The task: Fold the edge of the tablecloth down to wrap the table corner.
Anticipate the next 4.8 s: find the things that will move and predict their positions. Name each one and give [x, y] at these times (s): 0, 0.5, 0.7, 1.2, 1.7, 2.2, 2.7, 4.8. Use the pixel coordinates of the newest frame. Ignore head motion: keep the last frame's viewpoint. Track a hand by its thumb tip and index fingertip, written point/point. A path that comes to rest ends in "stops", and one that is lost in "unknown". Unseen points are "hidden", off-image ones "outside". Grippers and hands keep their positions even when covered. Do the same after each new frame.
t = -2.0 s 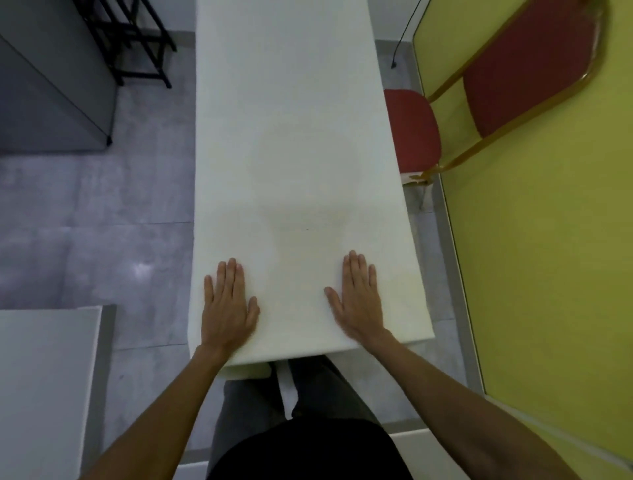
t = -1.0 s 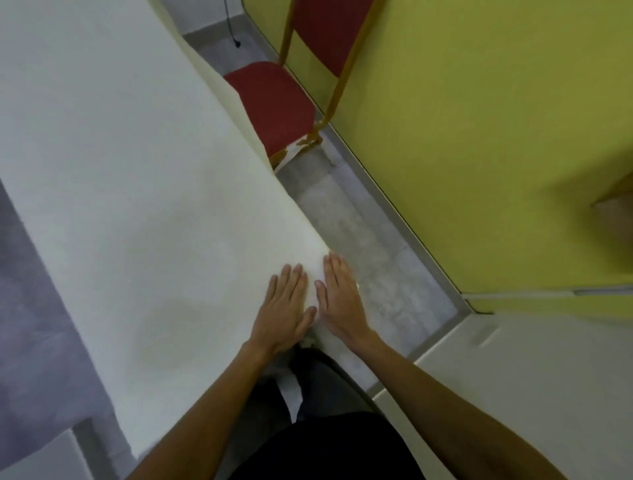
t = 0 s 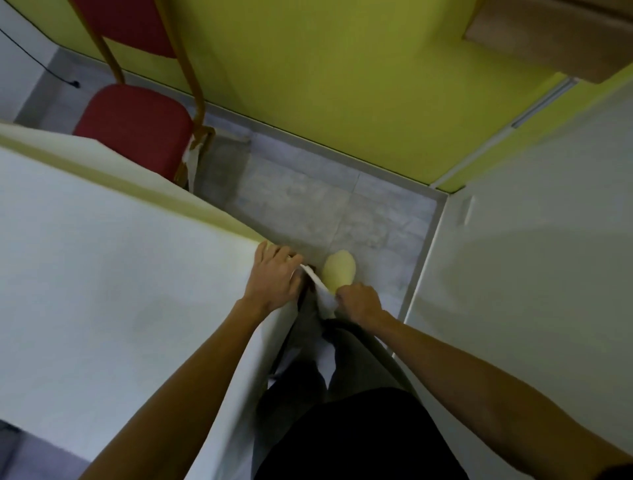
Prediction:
white tablecloth: [109, 287] [109, 295] [113, 298] [126, 298] [131, 280] [143, 293] [144, 290] [154, 284]
left hand: [300, 269]/[299, 266] [297, 278]/[299, 278] [298, 271]/[298, 263] [300, 273]/[304, 265] [304, 264]/[297, 236] [300, 261]/[297, 237] [303, 262]/[288, 231] [298, 260]/[289, 232]
right hand: [338, 300]/[341, 300] [300, 288]/[304, 279] [303, 274]/[306, 272] [304, 283]/[301, 281] [304, 310]/[304, 309] [307, 279]/[310, 267] [292, 315]/[295, 301] [306, 258]/[304, 256]

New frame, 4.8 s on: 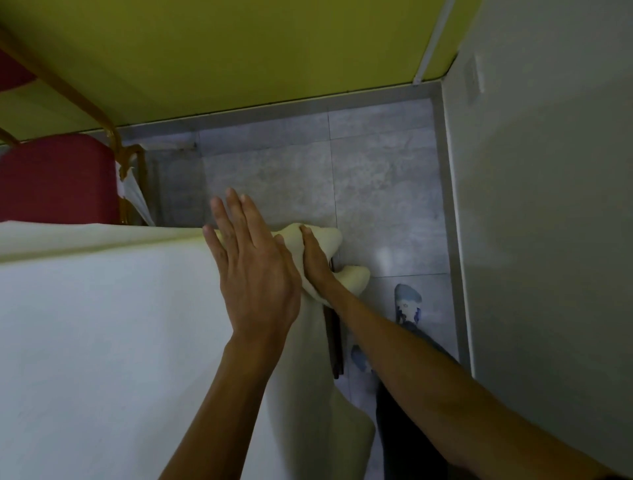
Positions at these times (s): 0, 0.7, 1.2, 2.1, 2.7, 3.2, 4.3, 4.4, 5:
white tablecloth: [124, 356] [128, 358] [36, 448] outside outside outside [106, 474] [106, 478] outside
left hand: [269, 231]/[235, 197] [279, 227]/[244, 198] [273, 276]/[222, 248] outside outside outside outside outside outside
right hand: [300, 231]/[299, 231] [299, 232]/[291, 230] [241, 236]/[249, 216] outside outside outside outside outside outside

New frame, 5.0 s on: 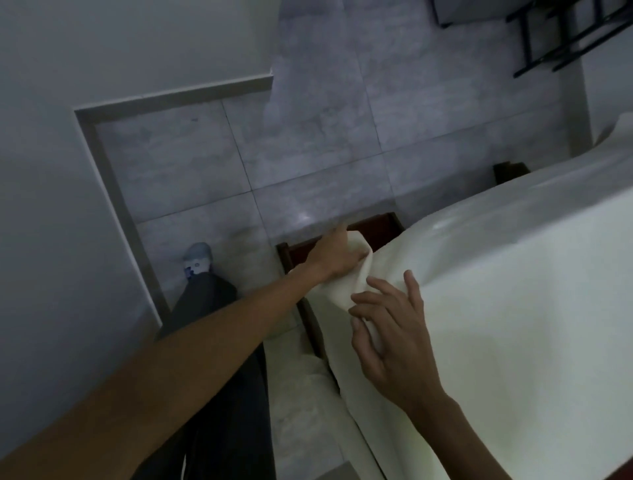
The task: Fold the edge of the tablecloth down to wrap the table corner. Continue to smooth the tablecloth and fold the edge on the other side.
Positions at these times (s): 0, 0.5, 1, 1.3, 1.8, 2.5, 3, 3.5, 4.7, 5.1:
white tablecloth: [524, 317] [517, 305] [528, 310] [528, 306] [530, 307] [560, 313] [573, 329] [555, 286] stops
left hand: [368, 249]/[351, 230] [373, 269]/[362, 260] [375, 282]/[378, 257] [373, 271]/[368, 253] [374, 288]/[382, 269] [403, 277]/[407, 267] [416, 305]/[416, 270] [478, 355]/[501, 319] [513, 288]/[529, 296] [501, 307]/[505, 321]
right hand: [358, 316]/[350, 314] [359, 313]/[355, 309] [359, 313]/[364, 307] [363, 313]/[367, 306] [362, 316]/[367, 308] [404, 308]/[401, 298] [478, 387]/[515, 378] [488, 363]/[516, 349] [497, 331]/[508, 359] [496, 324]/[487, 353]

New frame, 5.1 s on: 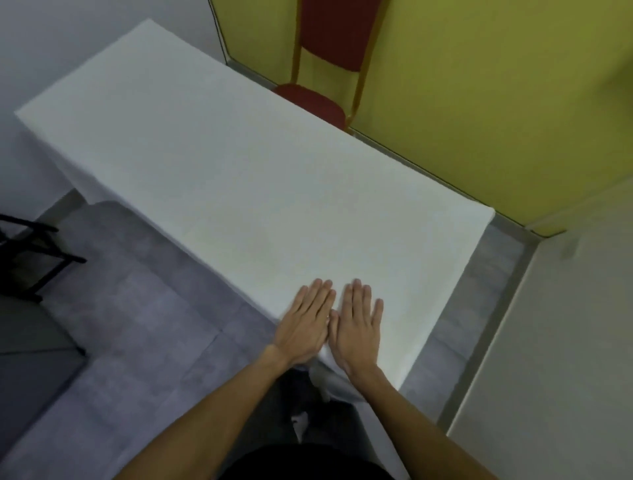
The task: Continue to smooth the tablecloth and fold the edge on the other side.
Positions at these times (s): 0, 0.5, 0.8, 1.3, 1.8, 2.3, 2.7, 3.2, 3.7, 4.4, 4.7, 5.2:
left hand: [326, 316]/[327, 294] [269, 266]/[276, 238] [202, 204]/[202, 179] [219, 221]/[227, 196] [223, 177]/[236, 157] [212, 116]/[224, 101] [231, 104]/[244, 90] [183, 65]/[185, 48] [169, 53]/[176, 39] [158, 100]/[167, 85] [102, 89]/[106, 76] [92, 121]/[99, 101]
right hand: [336, 310]/[352, 290] [306, 293]/[340, 277] [302, 286]/[340, 276] [260, 241]/[288, 231] [242, 189]/[266, 181] [232, 134]/[257, 130] [241, 109]/[266, 103] [239, 110]/[265, 103] [222, 93]/[248, 87] [187, 106]/[210, 103] [181, 128]/[208, 124] [136, 145]/[162, 140]

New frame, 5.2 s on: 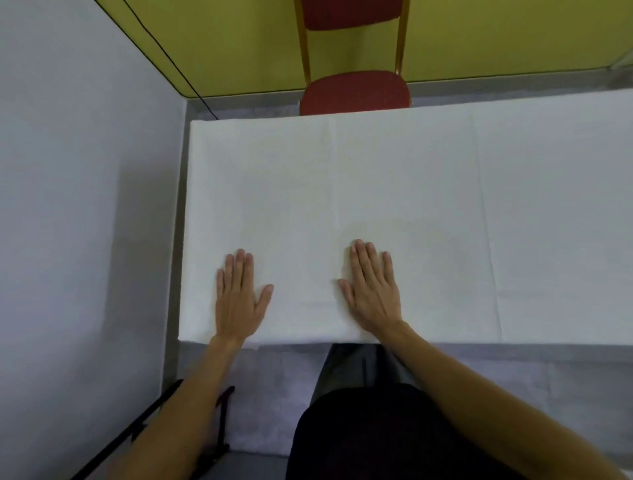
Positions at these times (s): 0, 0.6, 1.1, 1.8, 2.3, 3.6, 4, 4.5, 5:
white tablecloth: [425, 223] [425, 223] [425, 223] [368, 223] [374, 219] [375, 210] [373, 215] [379, 215] [381, 221]
left hand: [267, 285]/[246, 258] [294, 315]/[286, 283] [240, 322]/[227, 288] [192, 336]/[190, 321] [193, 337]/[192, 325] [186, 345]/[181, 331] [172, 344]/[180, 335] [181, 343]/[176, 343] [167, 342]/[178, 341]
right hand: [345, 276]/[357, 250] [316, 305]/[329, 273] [306, 312]/[332, 273] [187, 336]/[199, 287] [184, 288]/[210, 259] [198, 293]/[224, 273] stops

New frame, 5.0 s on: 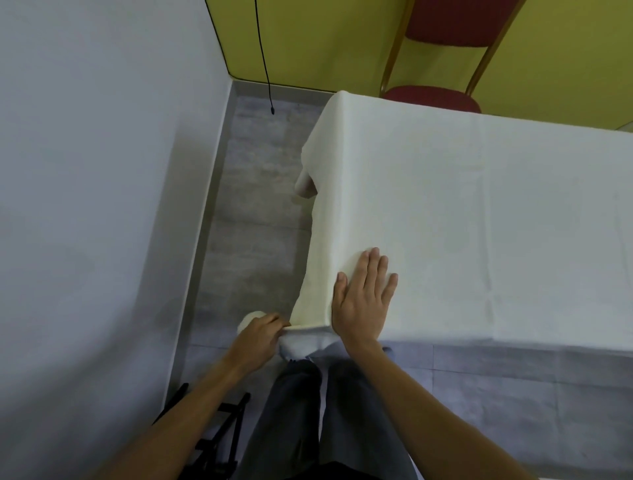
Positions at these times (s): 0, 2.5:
white tablecloth: [485, 228] [439, 226]
left hand: [281, 329]/[286, 330] [320, 241]/[334, 247]
right hand: [346, 276]/[372, 255] [313, 307]/[337, 260]

